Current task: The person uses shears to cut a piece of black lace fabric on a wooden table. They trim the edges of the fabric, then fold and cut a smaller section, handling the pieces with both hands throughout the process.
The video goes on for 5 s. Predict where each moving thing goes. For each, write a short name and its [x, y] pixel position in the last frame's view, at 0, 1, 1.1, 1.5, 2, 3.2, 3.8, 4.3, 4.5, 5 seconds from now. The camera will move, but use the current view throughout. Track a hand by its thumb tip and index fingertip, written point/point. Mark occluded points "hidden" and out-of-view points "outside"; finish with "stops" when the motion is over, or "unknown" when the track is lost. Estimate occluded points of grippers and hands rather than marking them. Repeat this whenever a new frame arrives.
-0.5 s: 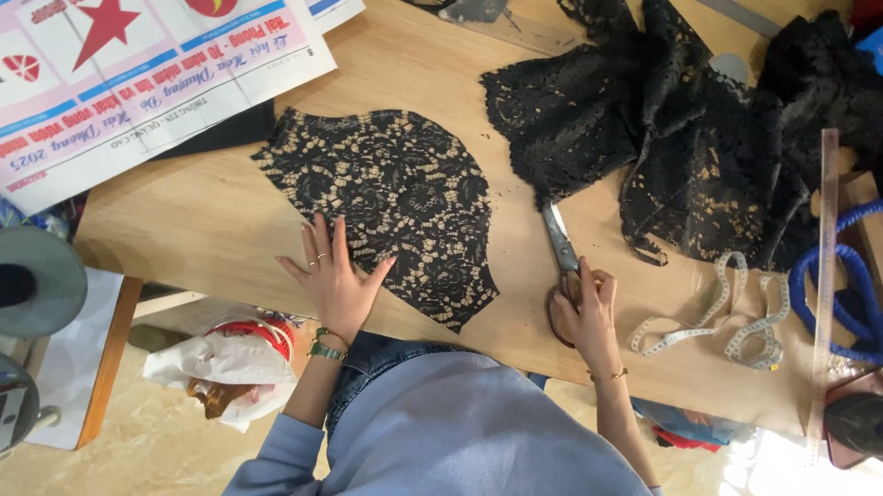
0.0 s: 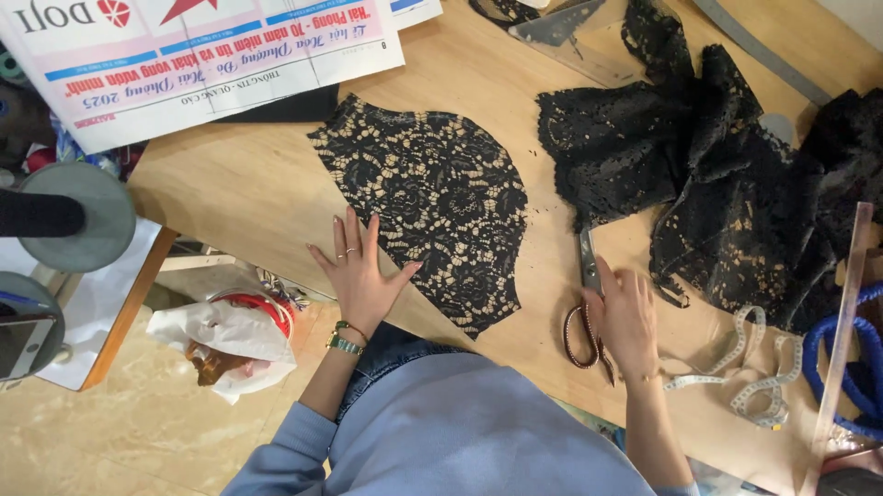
small cut black lace piece: [430, 209] [423, 172] [430, 211] [441, 225] [439, 227] stops
left hand: [420, 263]/[376, 214] [396, 252]/[395, 240] [414, 282]/[408, 268] [384, 206]/[365, 186] [376, 199]/[367, 192] [374, 203]/[354, 198] [377, 202]/[365, 207] [373, 217]/[367, 219] [374, 220]/[368, 218] [373, 212]/[361, 195]
right hand: [581, 293]/[596, 259] [531, 185]/[524, 182] [532, 222]/[522, 217] [528, 226]/[535, 214] [525, 225]/[531, 210] [513, 231]/[524, 217] [514, 230]/[522, 221] [524, 222]/[527, 228] [522, 224]/[528, 228] [509, 235]/[517, 223]

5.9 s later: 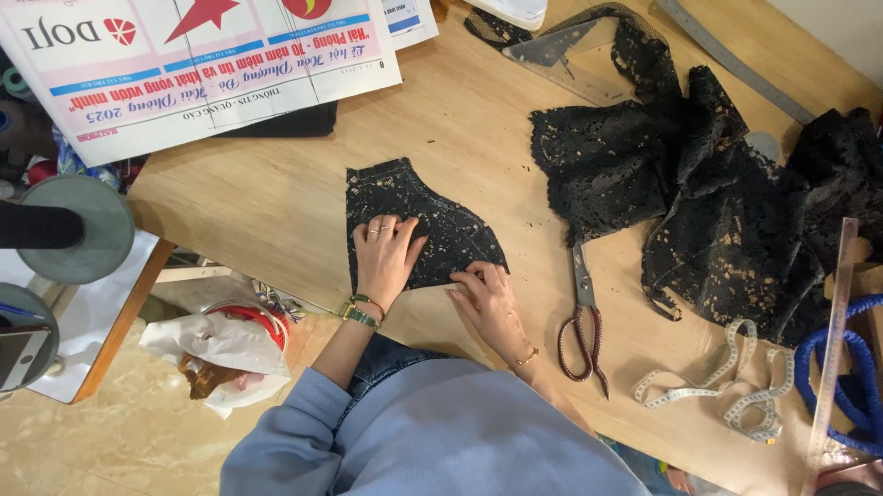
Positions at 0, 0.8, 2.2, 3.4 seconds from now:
shears with dark red handles: [585, 298] [585, 298] [578, 337] [530, 317]
left hand: [425, 239]/[414, 223] [399, 219]/[369, 203] [469, 272]/[485, 269] [484, 281]/[491, 272]
right hand: [451, 292]/[453, 278] [452, 292]/[456, 277] [578, 387]/[586, 353] [549, 328]/[514, 324]

